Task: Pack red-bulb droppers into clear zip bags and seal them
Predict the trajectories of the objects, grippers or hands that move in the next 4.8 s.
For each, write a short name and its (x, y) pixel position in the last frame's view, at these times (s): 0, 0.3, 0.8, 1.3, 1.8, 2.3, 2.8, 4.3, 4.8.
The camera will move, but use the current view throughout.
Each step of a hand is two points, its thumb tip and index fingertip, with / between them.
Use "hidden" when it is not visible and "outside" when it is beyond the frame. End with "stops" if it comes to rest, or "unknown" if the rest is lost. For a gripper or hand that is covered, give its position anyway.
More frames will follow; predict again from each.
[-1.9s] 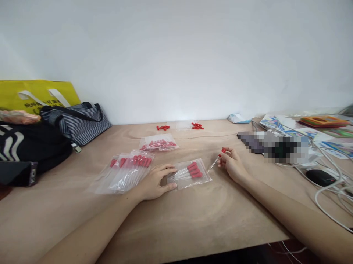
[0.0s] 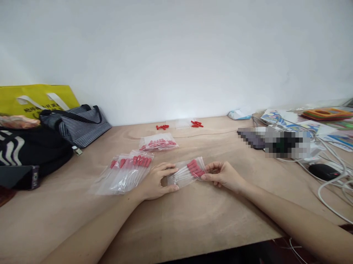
clear zip bag of red-bulb droppers: (187, 173) (188, 173) (198, 174) (200, 165) (193, 147) (193, 146) (191, 146) (193, 147) (193, 149)
left hand: (177, 188)/(180, 172) (177, 189)/(179, 170) (183, 166)/(189, 165) (195, 188)/(196, 174) (184, 158)/(189, 157) (184, 159)/(192, 160) (187, 158)/(193, 156) (185, 155)/(184, 157) (186, 156)/(184, 159)
right hand: (202, 177)/(205, 173) (203, 171)/(209, 173) (224, 178)/(220, 166) (208, 183)/(203, 170) (203, 155)/(200, 155) (206, 159)/(199, 158) (202, 159)/(197, 159) (205, 153)/(205, 156) (204, 155)/(202, 157)

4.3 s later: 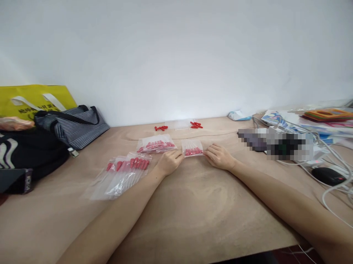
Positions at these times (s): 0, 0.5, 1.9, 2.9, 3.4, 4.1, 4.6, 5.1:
clear zip bag of red-bulb droppers: (192, 149) (192, 151) (190, 152) (194, 150) (206, 140) stops
clear zip bag of red-bulb droppers: (156, 143) (156, 143) (156, 143) (156, 143) (157, 142) (169, 131) (190, 150) (190, 151)
left hand: (183, 157)/(183, 159) (185, 159)/(183, 161) (188, 159)/(189, 159) (190, 158)/(187, 160) (148, 149)/(157, 141) (162, 133)/(165, 131) (189, 161)/(193, 158) (181, 161)/(182, 162)
right hand: (205, 156)/(204, 158) (203, 157)/(201, 159) (204, 159)/(201, 161) (199, 158)/(199, 158) (213, 144)/(208, 144) (203, 155)/(198, 147) (203, 159)/(198, 158) (202, 161)/(203, 162)

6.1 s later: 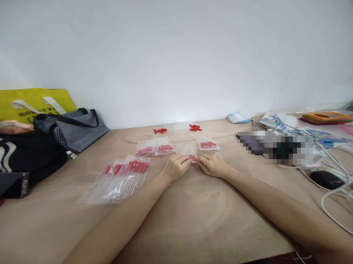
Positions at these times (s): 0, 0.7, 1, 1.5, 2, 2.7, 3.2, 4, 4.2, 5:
clear zip bag of red-bulb droppers: (188, 153) (189, 153) (189, 153) (190, 153) (189, 153) (188, 151) (189, 152) (189, 152) (189, 151) (195, 143)
left hand: (192, 162)/(193, 162) (191, 162)/(191, 163) (190, 163)/(191, 163) (191, 164)/(192, 163) (183, 162)/(184, 162) (181, 162)/(184, 163) (183, 163)/(186, 163) (181, 163)/(184, 164) (182, 163)/(183, 164) (163, 152)/(164, 152)
right hand: (198, 162)/(200, 164) (198, 161)/(195, 162) (197, 162)/(194, 162) (196, 163)/(194, 163) (202, 159)/(198, 161) (200, 159)/(197, 159) (187, 162)/(188, 162) (198, 160)/(202, 160) (200, 157)/(199, 159) (208, 153)/(204, 149)

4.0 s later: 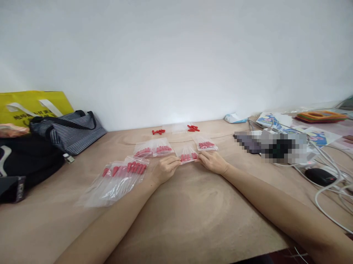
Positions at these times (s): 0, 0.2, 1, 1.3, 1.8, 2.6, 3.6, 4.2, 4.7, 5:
clear zip bag of red-bulb droppers: (186, 153) (187, 152) (193, 144) stops
clear zip bag of red-bulb droppers: (162, 147) (162, 147) (162, 147) (175, 160) (178, 162) (178, 160) (178, 161) (179, 162) (175, 162) (175, 164)
left hand: (179, 163)/(182, 165) (180, 163)/(181, 164) (161, 153)/(162, 153) (173, 168)/(176, 166) (174, 174)/(178, 170) (176, 172)/(176, 168) (177, 168)/(178, 168) (172, 173)/(168, 174) stops
right hand: (196, 161)/(200, 161) (198, 157)/(197, 160) (206, 153)/(202, 149) (198, 173)/(197, 164) (194, 169)/(192, 171) (191, 166)/(193, 168) (191, 167)/(193, 170) (194, 167)/(195, 170) (187, 168)/(186, 170) (188, 170)/(187, 171)

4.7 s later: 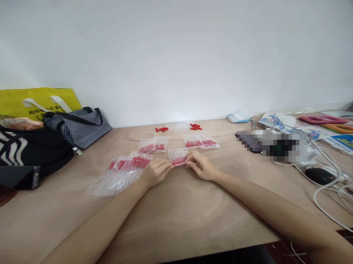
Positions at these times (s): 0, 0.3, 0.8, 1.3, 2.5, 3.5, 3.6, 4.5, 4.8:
clear zip bag of red-bulb droppers: (178, 157) (178, 158) (179, 156) (177, 158) (178, 157) (175, 157) (176, 157) (202, 139) (204, 140)
left hand: (173, 167)/(173, 167) (173, 169)/(172, 167) (170, 166)/(172, 167) (173, 168)/(174, 169) (175, 166)/(177, 163) (176, 166)/(179, 167) (176, 167)/(178, 167) (153, 154)/(153, 146) (150, 146)/(150, 148)
right hand: (189, 164)/(188, 165) (190, 165)/(189, 166) (192, 160)/(193, 161) (182, 167)/(181, 167) (186, 162)/(189, 163) (187, 161)/(187, 162) (187, 160)/(188, 163) (214, 143)/(214, 145) (219, 150)/(214, 146)

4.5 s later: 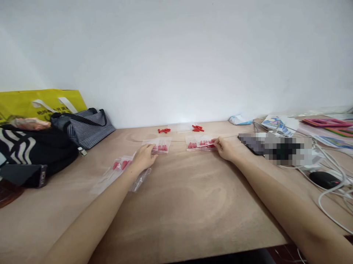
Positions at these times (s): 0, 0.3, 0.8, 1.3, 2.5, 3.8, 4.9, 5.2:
clear zip bag of red-bulb droppers: (149, 147) (150, 147) (178, 150) (178, 152) (182, 160) (180, 158) stops
left hand: (156, 154)/(156, 146) (153, 147)/(153, 148) (183, 158)/(184, 159) (162, 167)/(165, 157) (179, 175)/(180, 167) (182, 168)/(185, 167) (173, 166)/(172, 166) (168, 162)/(163, 166)
right hand: (216, 145)/(216, 146) (222, 151)/(217, 148) (214, 153)/(212, 151) (190, 162)/(186, 161) (196, 168)/(195, 170) (189, 165)/(190, 168) (193, 165)/(191, 167) (190, 164)/(187, 165)

